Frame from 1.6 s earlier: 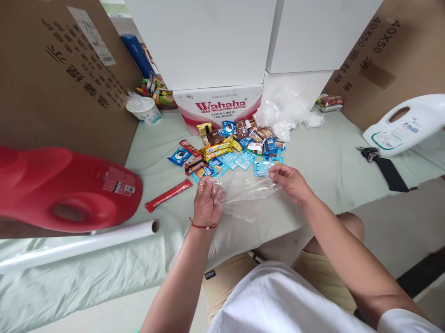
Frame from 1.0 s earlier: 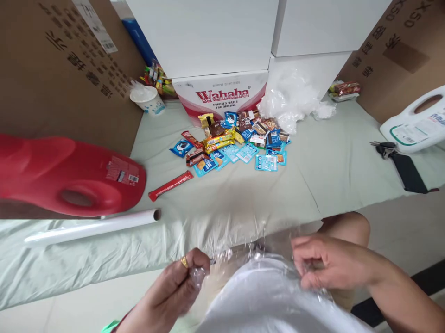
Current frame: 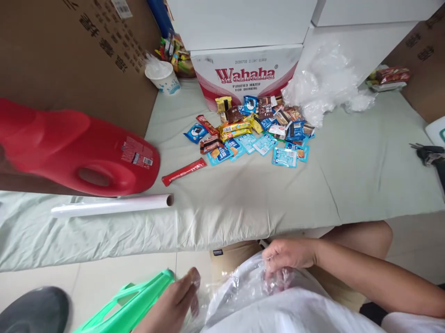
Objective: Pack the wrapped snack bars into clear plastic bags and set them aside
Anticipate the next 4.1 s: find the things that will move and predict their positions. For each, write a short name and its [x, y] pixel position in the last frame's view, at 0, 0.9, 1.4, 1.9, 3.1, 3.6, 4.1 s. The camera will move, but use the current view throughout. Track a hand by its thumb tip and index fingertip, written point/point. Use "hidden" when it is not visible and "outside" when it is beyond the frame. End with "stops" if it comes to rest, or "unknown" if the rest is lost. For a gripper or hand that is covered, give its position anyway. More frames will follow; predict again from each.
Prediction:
clear plastic wrap sheet: [233, 287] [267, 188] [270, 188] [271, 189] [278, 202] [269, 203] [260, 204]
long red snack stick: [184, 171] [184, 171] [184, 171] [184, 171] [184, 171] [184, 171] [196, 146]
left hand: [197, 280]/[194, 294] [224, 161]/[223, 157] [230, 164]/[236, 164] [231, 165]/[235, 161] [259, 172]/[257, 164] unknown
right hand: [265, 273]/[273, 274] [277, 160]/[277, 159] [293, 146]/[295, 136] [260, 210]/[259, 205] [232, 253]/[225, 232] [211, 180]/[209, 176] [212, 149]/[212, 146]

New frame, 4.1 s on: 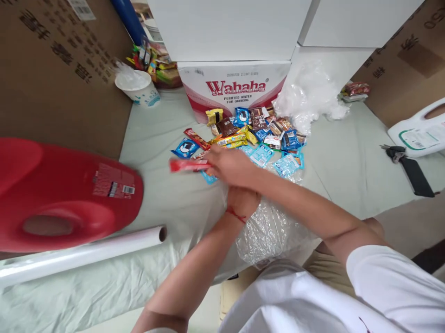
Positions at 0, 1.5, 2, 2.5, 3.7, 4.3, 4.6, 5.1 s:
clear plastic wrap sheet: [271, 222] [298, 234] stops
long red snack stick: [193, 166] [271, 206] [269, 212] [271, 216] [273, 220] [273, 220] [273, 220] [264, 221]
bunch of yellow snack bars: [229, 141] [265, 197] [262, 202] stops
left hand: [259, 185]/[261, 173] [239, 169]/[245, 160] [251, 175]/[254, 169] [253, 178]/[255, 170] [253, 180]/[255, 171] [244, 171]/[253, 171] stops
right hand: [212, 167]/[210, 164] [281, 209]/[270, 197] [272, 209]/[262, 193] [271, 219]/[263, 191] [278, 193]/[265, 186] [271, 197]/[262, 189] [276, 199]/[265, 191] [260, 226]/[250, 206]

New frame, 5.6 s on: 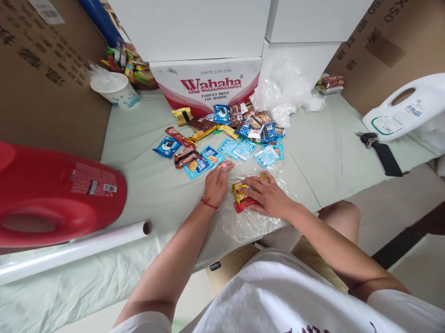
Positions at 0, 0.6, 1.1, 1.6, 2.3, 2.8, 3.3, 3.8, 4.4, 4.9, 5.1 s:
clear plastic wrap sheet: [254, 215] [254, 215] [253, 201] [254, 191] [244, 186] [259, 182] [265, 177] [268, 178] [265, 182] stops
long red snack stick: [246, 204] [256, 202] [251, 203] [249, 205] [249, 195] [259, 192] stops
bunch of yellow snack bars: [245, 191] [253, 188] [253, 185] [251, 188] [246, 187] [257, 184] stops
left hand: [225, 163]/[234, 163] [233, 169]/[232, 161] [249, 193]/[248, 182] [244, 192]/[244, 186] [216, 185]/[210, 182] [253, 187]/[256, 177] [251, 187]/[255, 178] stops
right hand: [247, 207]/[239, 190] [266, 237]/[262, 224] [266, 208]/[259, 204] [265, 194]/[257, 190] [251, 180]/[250, 182] [254, 171]/[257, 175] [296, 161]/[296, 167] [296, 175]/[298, 178] [294, 178]/[294, 178] [289, 189]/[287, 184] [291, 186]/[296, 186]

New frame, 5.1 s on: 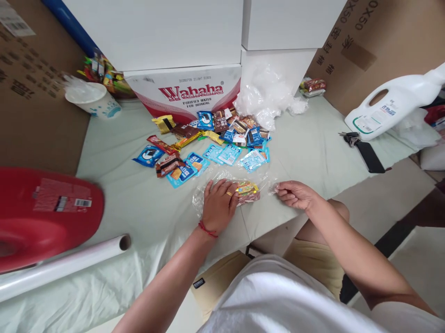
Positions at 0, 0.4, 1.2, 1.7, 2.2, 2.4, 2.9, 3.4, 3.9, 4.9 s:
clear plastic wrap sheet: [243, 191] [244, 191] [243, 192] [236, 194] [231, 199] [228, 201] [226, 200] [232, 198] [247, 195] [247, 197]
long red snack stick: [248, 198] [248, 198] [246, 201] [243, 202] [230, 211] [230, 210] [230, 210] [228, 212] [248, 204] [251, 205]
bunch of yellow snack bars: [245, 189] [246, 189] [243, 191] [238, 195] [227, 198] [227, 199] [227, 196] [228, 196] [242, 193] [244, 194]
left hand: [236, 193]/[238, 185] [236, 193]/[239, 185] [233, 197]/[237, 188] [233, 197]/[235, 189] [209, 195]/[202, 165] [203, 198]/[213, 189] [179, 196]/[189, 191] [215, 203]/[210, 210] [234, 202]/[235, 194] [240, 205]/[244, 191]
right hand: [276, 189]/[282, 190] [274, 194]/[278, 189] [225, 173]/[229, 162] [237, 186]/[229, 189] [241, 203]/[223, 202] [241, 203]/[224, 203] [243, 202]/[225, 207] [238, 204]/[223, 208] [268, 164]/[265, 163] [264, 192]/[267, 190]

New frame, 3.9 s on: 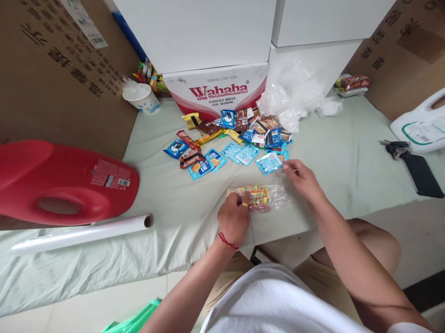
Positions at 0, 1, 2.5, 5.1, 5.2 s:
clear plastic wrap sheet: [259, 197] [266, 194] [263, 189] [355, 97] [355, 97]
bunch of yellow snack bars: [254, 194] [262, 191] [261, 186] [355, 98] [355, 98]
left hand: [244, 202]/[247, 195] [250, 207]/[255, 192] [250, 213]/[257, 212] unknown
right hand: [284, 168]/[281, 167] [277, 197]/[280, 195] [283, 227]/[275, 227] [342, 115]/[338, 120] [322, 124]/[322, 124]

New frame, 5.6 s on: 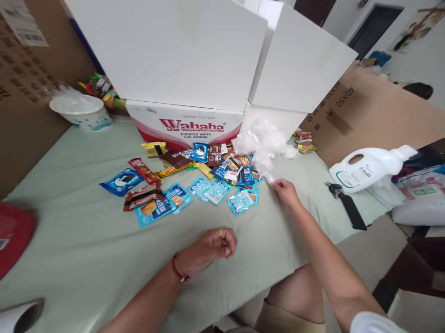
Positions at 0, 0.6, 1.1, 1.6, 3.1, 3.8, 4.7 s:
clear plastic wrap sheet: [266, 169] [236, 220] [232, 222] [236, 219] [239, 212] [240, 222] [236, 239]
left hand: [233, 251]/[230, 253] [235, 232]/[230, 230] [234, 230]/[226, 230] [229, 225]/[225, 227] [232, 236]/[231, 239] [219, 218]/[216, 218] [219, 219]/[223, 226]
right hand: [270, 182]/[275, 185] [232, 240]/[233, 243] [232, 237]/[232, 232] [240, 226]/[242, 229] [237, 222]/[241, 223] [240, 228]/[245, 221] [247, 237]/[240, 244]

